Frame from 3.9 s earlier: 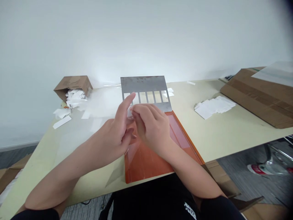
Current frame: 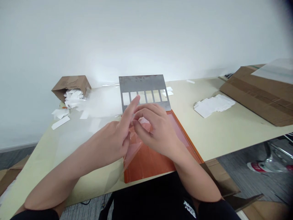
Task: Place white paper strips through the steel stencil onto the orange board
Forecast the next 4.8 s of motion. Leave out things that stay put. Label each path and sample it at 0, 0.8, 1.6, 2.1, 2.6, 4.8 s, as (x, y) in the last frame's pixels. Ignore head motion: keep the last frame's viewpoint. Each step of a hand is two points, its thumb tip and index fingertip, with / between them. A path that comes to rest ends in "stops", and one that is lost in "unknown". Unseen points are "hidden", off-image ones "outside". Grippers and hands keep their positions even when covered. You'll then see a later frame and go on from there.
clear plastic backing sheet: (128, 147) (141, 152) (135, 156) (113, 136) (95, 103) hidden
translucent film strip: (143, 126) (149, 120) (151, 136) (151, 136) (151, 137) (151, 141)
left hand: (129, 132)/(136, 98) (124, 144)/(141, 119) (122, 154)/(144, 138) (110, 130)/(120, 113) (87, 97)/(81, 86) (102, 157)/(95, 150)
right hand: (137, 122)/(134, 123) (155, 109)/(154, 112) (153, 117)/(151, 120) stops

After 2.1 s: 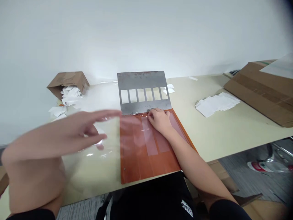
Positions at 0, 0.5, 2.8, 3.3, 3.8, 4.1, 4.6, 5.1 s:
clear plastic backing sheet: (108, 137) (91, 101) hidden hidden hidden hidden hidden hidden
clear plastic backing sheet: hidden (77, 149) (77, 149) (82, 150) (100, 139) (88, 152) (85, 162) (81, 163)
left hand: (104, 131)/(116, 113) (82, 94)/(76, 83) (99, 157)/(92, 149) (96, 152)/(83, 143) (116, 144)/(106, 134) (117, 149)/(107, 137) (111, 162)/(109, 156) (104, 167)/(110, 166)

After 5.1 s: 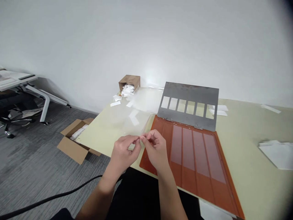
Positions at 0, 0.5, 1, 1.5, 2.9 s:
left hand: (137, 140)/(140, 142) (136, 140)/(137, 141) (135, 140)/(137, 141) (135, 141)/(137, 142) (130, 141)/(129, 137)
right hand: (142, 136)/(147, 141) (141, 137)/(147, 141) (141, 138)/(150, 143) (142, 138)/(147, 143) (138, 147)/(136, 150)

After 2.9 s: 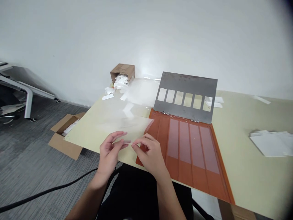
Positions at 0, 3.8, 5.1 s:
clear plastic backing sheet: (126, 127) (124, 127) (121, 118)
left hand: (125, 139)/(123, 134) (122, 140)/(110, 124) unknown
right hand: (134, 145)/(132, 148) (119, 149)/(118, 143) (118, 129)/(116, 128)

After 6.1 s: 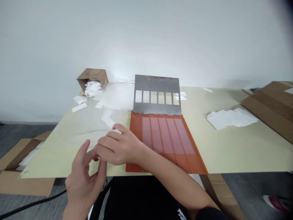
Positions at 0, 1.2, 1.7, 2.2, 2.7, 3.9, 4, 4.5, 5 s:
clear plastic backing sheet: (96, 136) (84, 136) (84, 135) (84, 135) (84, 136) (91, 150) (86, 148) (84, 136) (84, 136)
translucent film strip: hidden hidden hidden hidden hidden (136, 110) (137, 105) (132, 134) (139, 133)
left hand: (103, 156)/(80, 142) (98, 159)/(84, 142) (98, 158)/(89, 140) (100, 157)/(90, 139) (99, 161)/(85, 144) (94, 175)/(79, 154) (91, 169)/(70, 152) (100, 149)/(83, 137) (128, 155)/(132, 147)
right hand: (98, 147)/(102, 150) (97, 148)/(103, 150) (100, 148)/(106, 155) (101, 150)/(106, 150) (100, 149)/(103, 153) (145, 99)/(144, 102) (143, 99)/(142, 103) (140, 116)/(141, 123) (141, 114)/(140, 117)

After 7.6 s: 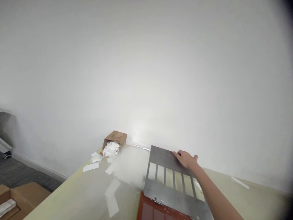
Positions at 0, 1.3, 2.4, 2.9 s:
hinged steel stencil: (174, 180) outside stops
right hand: (176, 151)/(178, 157) outside outside (197, 175)/(206, 173)

